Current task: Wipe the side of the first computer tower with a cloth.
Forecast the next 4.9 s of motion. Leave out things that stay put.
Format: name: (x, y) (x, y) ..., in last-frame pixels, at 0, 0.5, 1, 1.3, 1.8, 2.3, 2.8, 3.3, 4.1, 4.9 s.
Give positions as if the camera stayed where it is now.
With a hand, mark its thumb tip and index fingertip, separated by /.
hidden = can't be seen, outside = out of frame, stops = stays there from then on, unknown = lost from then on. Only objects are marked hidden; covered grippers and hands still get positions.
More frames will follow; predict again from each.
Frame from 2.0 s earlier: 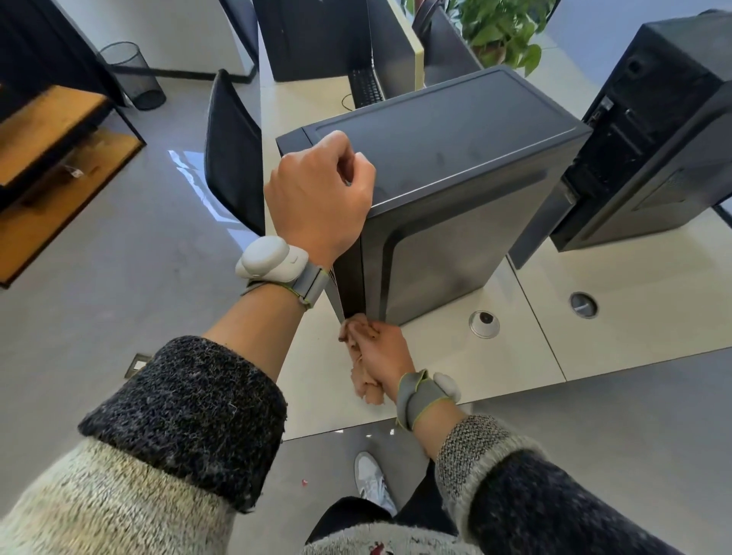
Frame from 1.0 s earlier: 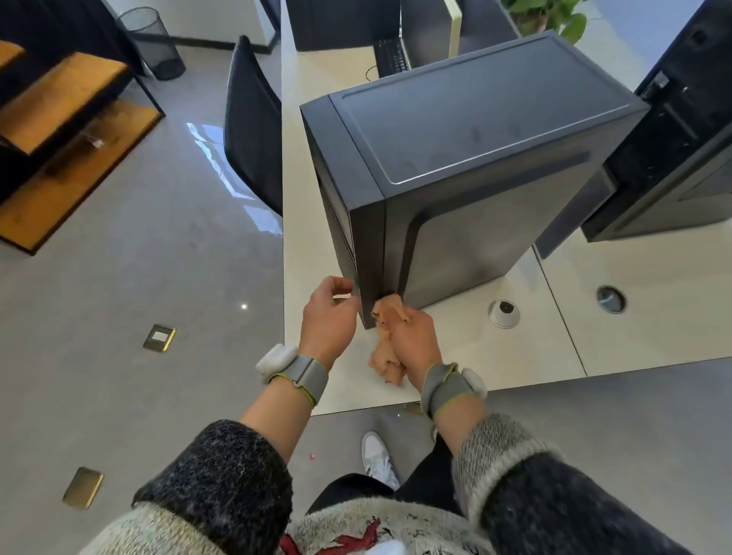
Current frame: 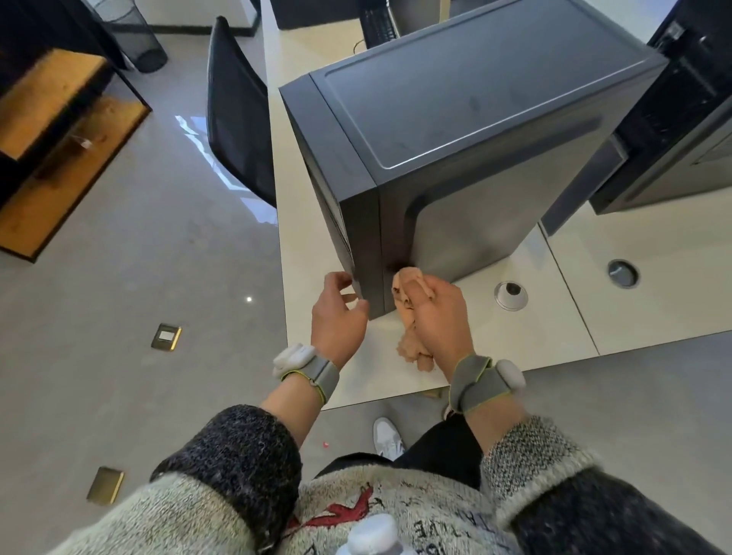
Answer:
peach cleaning cloth: (408, 318) (409, 315) (429, 318) (437, 313) (452, 300) (458, 277) (476, 284) (483, 292) (502, 283) (515, 274)
left hand: (361, 299)/(353, 276) (380, 301)/(360, 278) (398, 308)/(376, 284) (404, 310)/(371, 293) (430, 311)/(413, 297) (424, 305)/(426, 301) (430, 302)/(428, 297) (440, 294)/(439, 288) (455, 292)/(439, 280) (469, 288)/(454, 275)
right hand: (412, 278)/(407, 300) (413, 288)/(404, 300) (423, 283)/(416, 297) (433, 281)/(429, 298) (443, 261)/(444, 281) (453, 250)/(465, 267) (469, 253)/(473, 269) (471, 255)/(468, 277) (494, 248)/(500, 258) (511, 243)/(514, 257)

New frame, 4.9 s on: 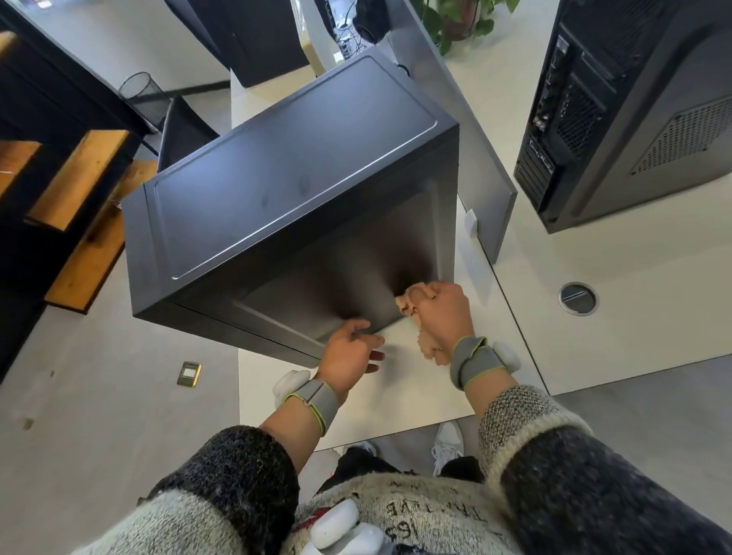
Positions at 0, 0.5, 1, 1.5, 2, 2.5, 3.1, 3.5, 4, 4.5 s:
peach cleaning cloth: (420, 324) (426, 308) (431, 280) (451, 265) (451, 304) (447, 313) (438, 310) (426, 318) (425, 332) (410, 333)
left hand: (380, 339)/(371, 325) (378, 339)/(370, 326) (388, 335)/(379, 321) (392, 336)/(384, 323) (396, 335)/(389, 322) (387, 339)/(383, 327) (383, 349)/(380, 336) (377, 351)/(374, 338) (360, 360)/(357, 348) (343, 369)/(339, 357)
right hand: (415, 291)/(416, 306) (426, 274)/(425, 291) (436, 254)/(437, 271) (459, 238)/(450, 246) (454, 274)/(449, 283) (451, 281)/(450, 283) (444, 278)/(441, 276) (425, 290)/(420, 290) (428, 300)/(422, 309) (410, 301)/(407, 303)

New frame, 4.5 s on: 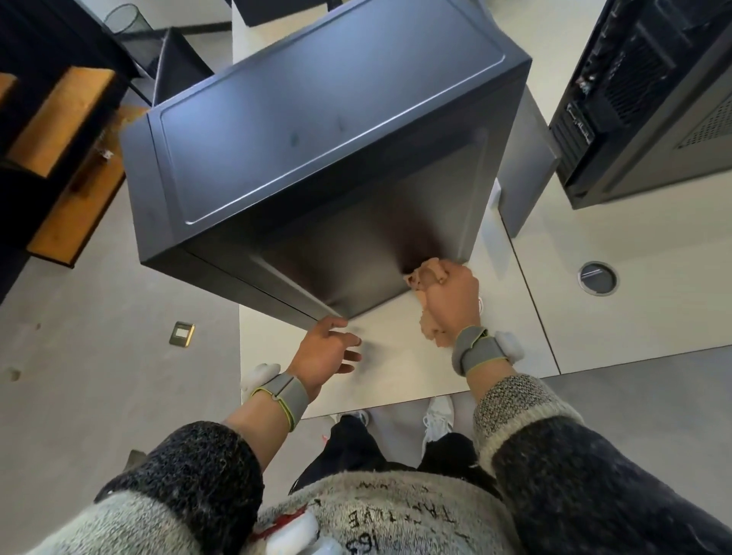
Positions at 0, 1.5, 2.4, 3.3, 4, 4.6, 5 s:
peach cleaning cloth: (426, 303) (383, 333) (349, 343) (291, 357) (308, 359) (309, 351) (322, 346)
left hand: (354, 337)/(350, 324) (307, 336)/(301, 314) (285, 340)/(281, 320) (264, 348)/(271, 331) (257, 348)/(267, 337) (275, 345)/(284, 339) (283, 351)/(291, 348)
right hand: (429, 270)/(424, 272) (378, 296)/(374, 304) (335, 314)/(339, 325) (289, 326)/(289, 326) (321, 332)/(310, 345) (324, 324)/(311, 335) (344, 324)/(322, 336)

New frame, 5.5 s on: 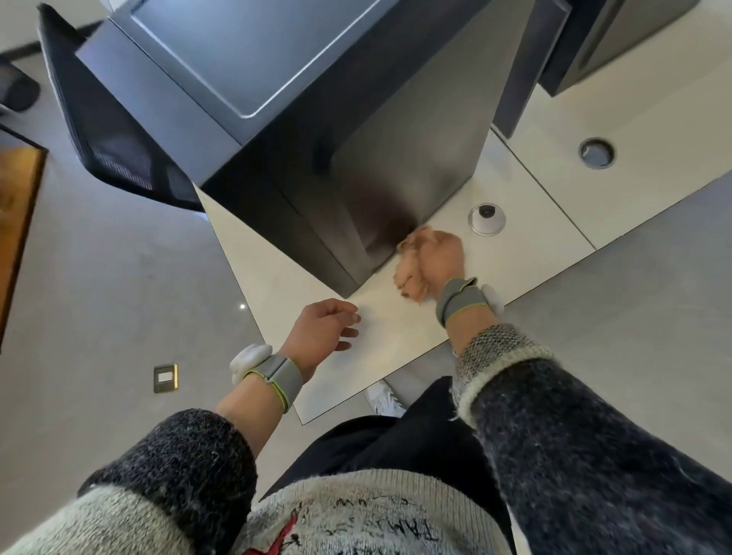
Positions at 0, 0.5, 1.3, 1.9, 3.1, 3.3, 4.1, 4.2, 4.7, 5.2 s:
peach cleaning cloth: (409, 266) (414, 264) (490, 188) (436, 247) (453, 201) (369, 294) (408, 237) (370, 275) (431, 191) (435, 180)
left hand: (350, 318)/(356, 315) (389, 297)/(393, 295) (437, 251)/(439, 249) (418, 270)/(422, 267) (403, 281)/(412, 275) (376, 316)/(383, 308) (356, 311)/(368, 301) (344, 314)/(358, 305) (311, 333)/(326, 322) (312, 311)/(326, 302)
right hand: (425, 245)/(407, 256) (417, 244)/(408, 258) (503, 139)/(493, 164) (438, 219)/(437, 216) (449, 192)/(454, 191) (378, 272)/(371, 270) (418, 230)/(419, 221) (397, 236)/(387, 252) (429, 175)/(433, 155) (456, 175)/(467, 102)

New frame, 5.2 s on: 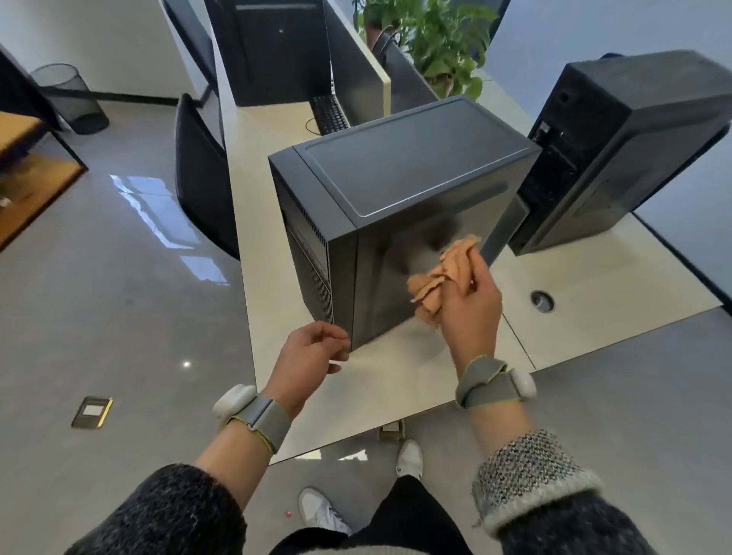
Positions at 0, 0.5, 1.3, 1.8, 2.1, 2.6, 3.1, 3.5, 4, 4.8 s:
peach cleaning cloth: (440, 278) (379, 253) (472, 252) (475, 251) (447, 297) (492, 225) (440, 289) (429, 306) (450, 225) (437, 252)
left hand: (333, 345)/(345, 341) (290, 258)/(298, 251) (447, 199)/(448, 191) (468, 268)/(473, 265) (446, 297)/(446, 292) (443, 304)/(448, 300) (402, 322)/(407, 319) (390, 332)/(393, 330) (383, 336)/(386, 336) (343, 343)/(349, 349)
right hand: (454, 278)/(467, 241) (373, 270)/(384, 233) (487, 243)/(503, 227) (481, 259)/(495, 239) (445, 301)/(467, 286) (496, 225)/(509, 205) (439, 293)/(444, 285) (447, 294)/(445, 295) (448, 238)/(464, 217) (441, 249)/(459, 232)

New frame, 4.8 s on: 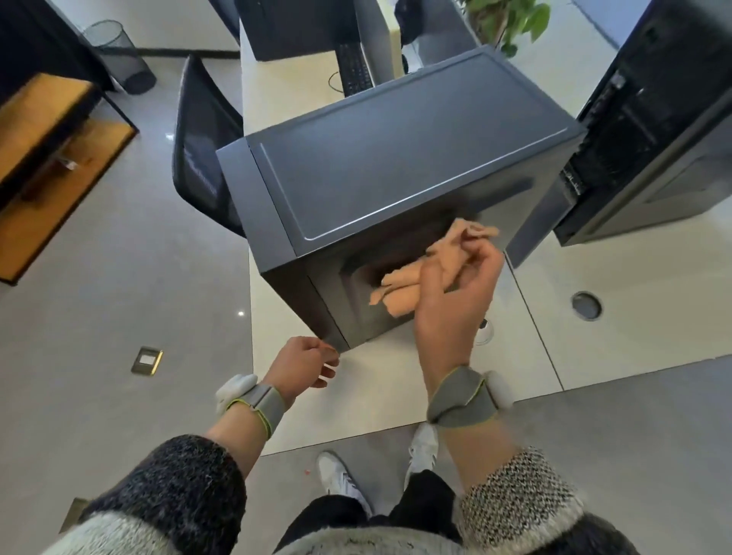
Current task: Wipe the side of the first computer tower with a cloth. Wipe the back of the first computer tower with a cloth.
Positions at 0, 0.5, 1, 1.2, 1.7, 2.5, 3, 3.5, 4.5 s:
peach cleaning cloth: (429, 268) (398, 322) (370, 313) (323, 238) (336, 357) (266, 372) (220, 274) (296, 295) (247, 221)
left hand: (329, 352)/(336, 358) (305, 355)/(314, 359) (304, 342)/(312, 340) (298, 346)/(306, 343) (262, 386)/(268, 382) (234, 366)/(241, 363) (221, 307)/(228, 306) (184, 310)/(194, 311) (235, 247)/(239, 254)
right hand: (434, 263)/(459, 243) (403, 328)/(413, 312) (385, 303)/(405, 287) (335, 262)/(340, 229) (346, 370)/(328, 355) (274, 366)/(275, 353) (226, 303)/(225, 277) (292, 316)/(300, 297) (244, 226)/(245, 206)

